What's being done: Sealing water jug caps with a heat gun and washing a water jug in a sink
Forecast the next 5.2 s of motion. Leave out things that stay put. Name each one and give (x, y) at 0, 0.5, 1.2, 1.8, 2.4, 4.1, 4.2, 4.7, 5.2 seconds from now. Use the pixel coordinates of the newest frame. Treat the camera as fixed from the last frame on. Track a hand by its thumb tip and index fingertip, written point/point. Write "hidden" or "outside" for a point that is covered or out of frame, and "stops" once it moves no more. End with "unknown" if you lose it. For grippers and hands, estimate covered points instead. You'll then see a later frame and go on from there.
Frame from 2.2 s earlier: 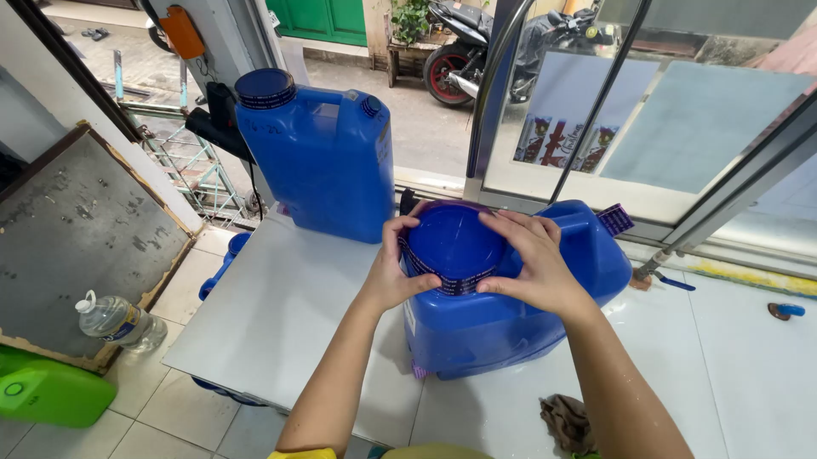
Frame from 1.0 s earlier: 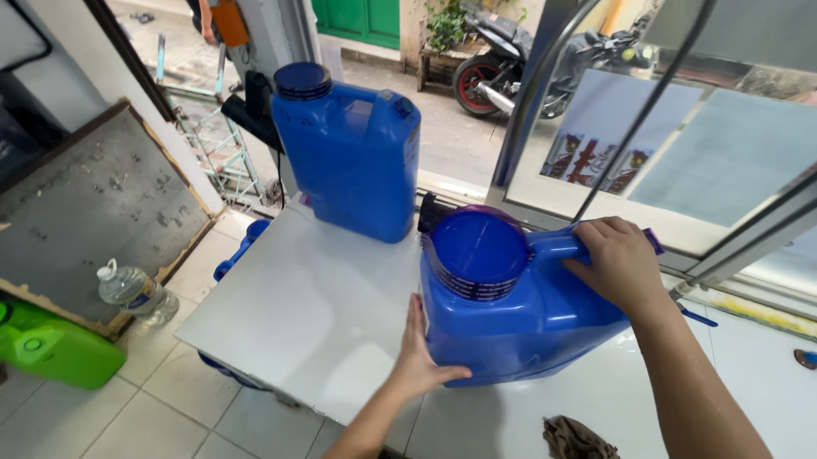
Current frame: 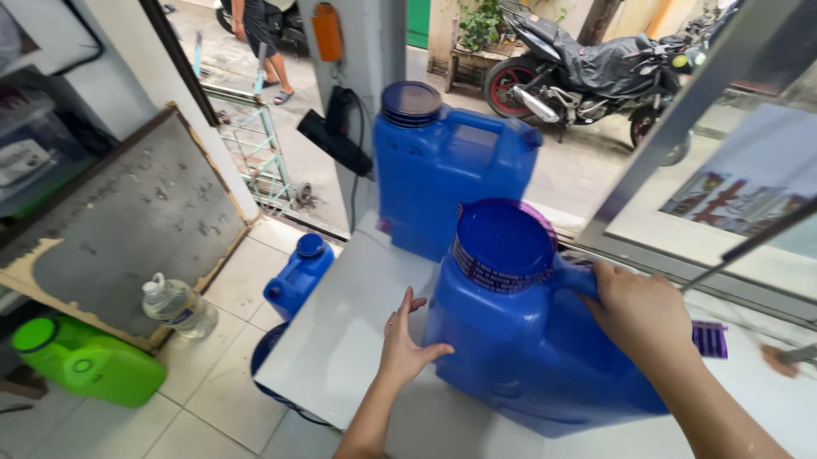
large blue water jug with dark blue cap: (543, 334) (435, 256) (397, 234) (393, 228) stops
black corded heat gun: (334, 138) (334, 138) (334, 138) (334, 138) (257, 89) (338, 367) (343, 367) (365, 369) (534, 430)
left hand: (452, 351)/(406, 288) (370, 272)/(343, 240) (300, 201)/(312, 207) (317, 114)/(301, 141) (270, 58)/(241, 54) (368, 124)/(393, 124) (366, 126)/(392, 124) (381, 143)/(399, 106) (492, 227)/(529, 200)
right hand: (575, 297)/(608, 286) (466, 215)/(475, 197) (424, 203)/(431, 186) (428, 212)/(441, 193) (426, 206)/(439, 190) (327, 398)/(340, 365) (334, 392)/(343, 375) (348, 407)/(367, 384) (453, 456)/(482, 438)

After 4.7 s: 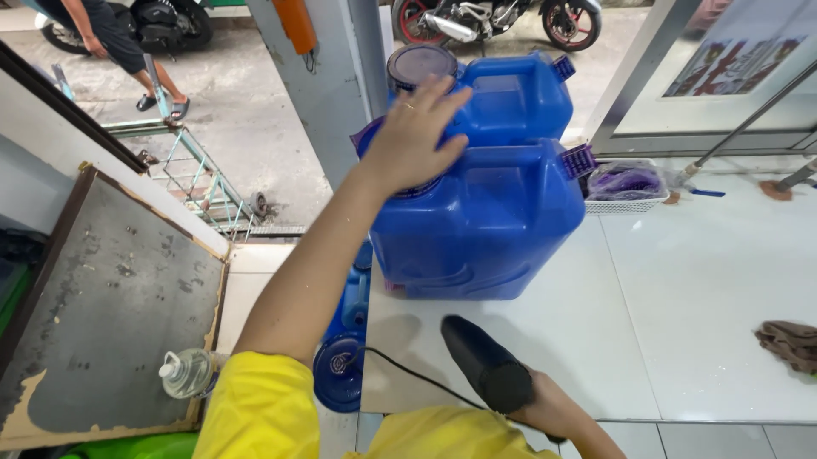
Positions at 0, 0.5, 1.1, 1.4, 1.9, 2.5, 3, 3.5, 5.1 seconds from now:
black corded heat gun: (489, 365) (677, 351) (649, 311) (649, 306) (624, 292) (619, 291) (634, 290) (656, 290) hidden
left hand: (467, 139)/(471, 89) (587, 183)/(607, 141) (578, 144)/(600, 128) (572, 145)/(601, 126) (569, 141)/(597, 121) (581, 137)/(596, 123) (581, 127)/(590, 110) (586, 146)/(595, 115) (577, 180)/(569, 156)
right hand: (503, 408)/(502, 378) (619, 406)/(636, 379) (587, 352)/(599, 321) (590, 347)/(598, 322) (573, 337)/(571, 315) (572, 337)/(576, 327) (581, 335)/(587, 314) (597, 333)/(609, 304) unknown

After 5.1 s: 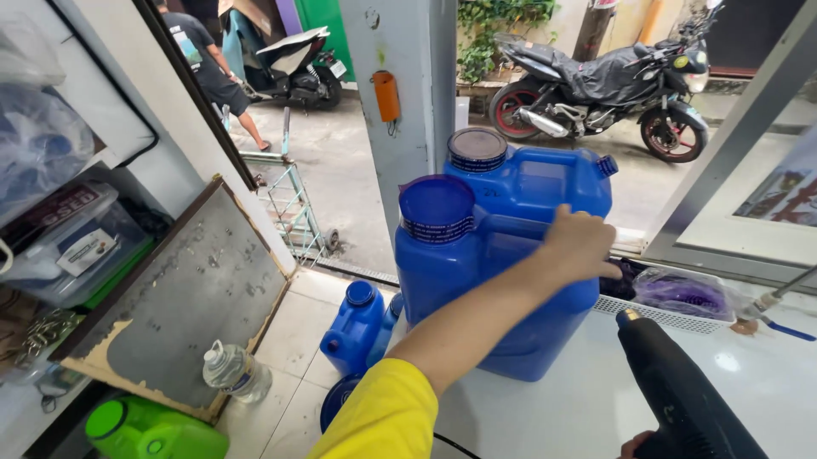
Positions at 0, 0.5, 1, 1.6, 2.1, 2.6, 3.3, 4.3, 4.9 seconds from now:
black corded heat gun: hidden hidden (693, 354) (695, 388) (722, 451) (571, 431) (405, 408) (386, 394) (382, 389)
left hand: (609, 270)/(604, 245) (623, 265)/(632, 219) (582, 182)/(593, 172) (585, 183)/(599, 181) (611, 265)/(604, 249) (556, 280)/(556, 244) (400, 315)/(422, 325) (386, 303)/(407, 311) (370, 312)/(383, 318)

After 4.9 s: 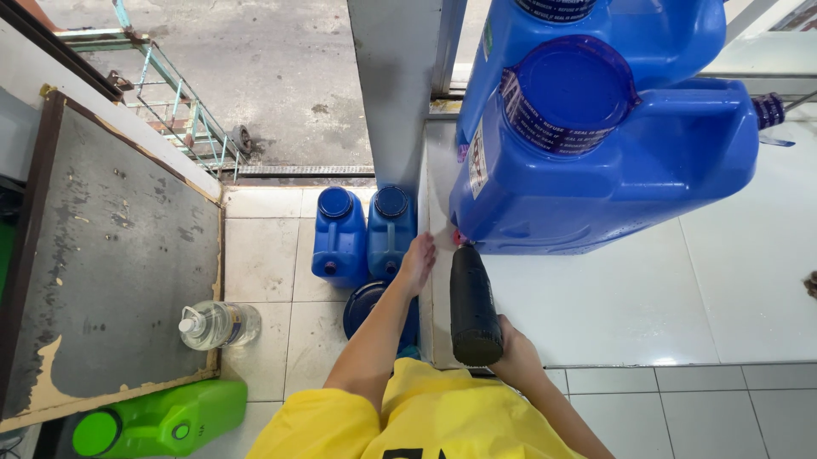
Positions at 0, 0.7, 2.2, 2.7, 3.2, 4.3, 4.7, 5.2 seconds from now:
black corded heat gun: (474, 309) (457, 306) hidden hidden (640, 315) (686, 323) (702, 327) (668, 297)
left hand: (422, 233)/(426, 232) (352, 281)/(364, 273) (589, 46)/(589, 26) (581, 35)/(580, 27) (624, 54)/(615, 48) (672, 79)/(645, 53) (615, 67)/outside (569, 138)/(558, 47)

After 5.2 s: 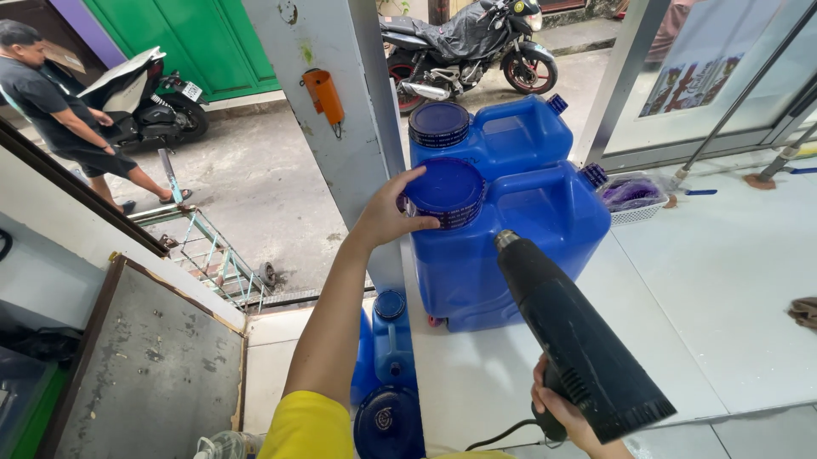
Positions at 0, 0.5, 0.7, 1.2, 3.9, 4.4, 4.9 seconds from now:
black corded heat gun: (577, 338) (557, 329) (555, 331) (564, 324) hidden hidden (574, 304)
left hand: (440, 223)/(425, 168) (439, 222)/(426, 176) (440, 221)/(426, 175) (460, 216)/(420, 181) (317, 277)/(337, 261) (362, 284)/(365, 264) (392, 280)/(379, 254)
right hand: (537, 385)/(540, 354) (521, 379)/(521, 348) (518, 380)/(519, 349) (521, 368)/(526, 339) unknown

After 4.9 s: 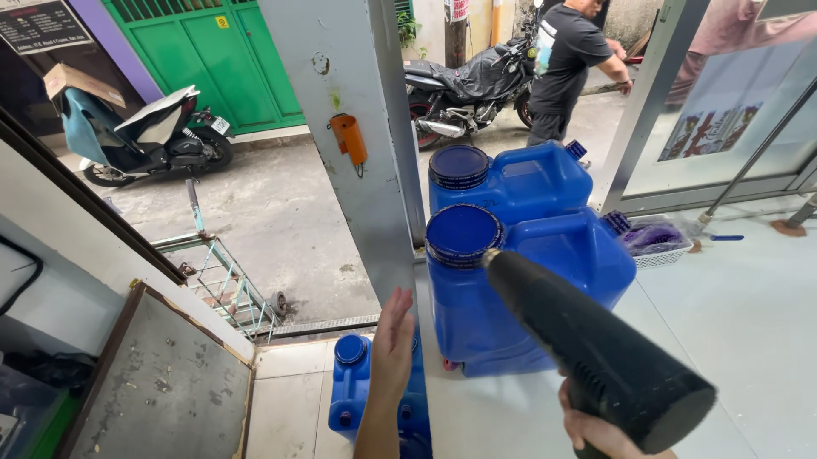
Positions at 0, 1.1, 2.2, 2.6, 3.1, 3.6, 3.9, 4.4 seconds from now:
black corded heat gun: (600, 351) (658, 258) (591, 187) (579, 156) (606, 285) (662, 350) (703, 370) (702, 388)
left hand: (410, 318)/(397, 291) (464, 261)/(410, 218) (425, 286)/(376, 245) (398, 307)/(360, 274) (387, 299)/(366, 269) (498, 246)/(465, 183) (497, 266)/(497, 199) (482, 277)/(502, 221)
right hand: (564, 420)/(574, 418) (642, 330)/(619, 308) (595, 252)/(571, 249) (575, 225)/(571, 233) (610, 363)/(589, 340) (641, 419)/(625, 394) (667, 436)/(669, 394) (669, 441)/(663, 403)

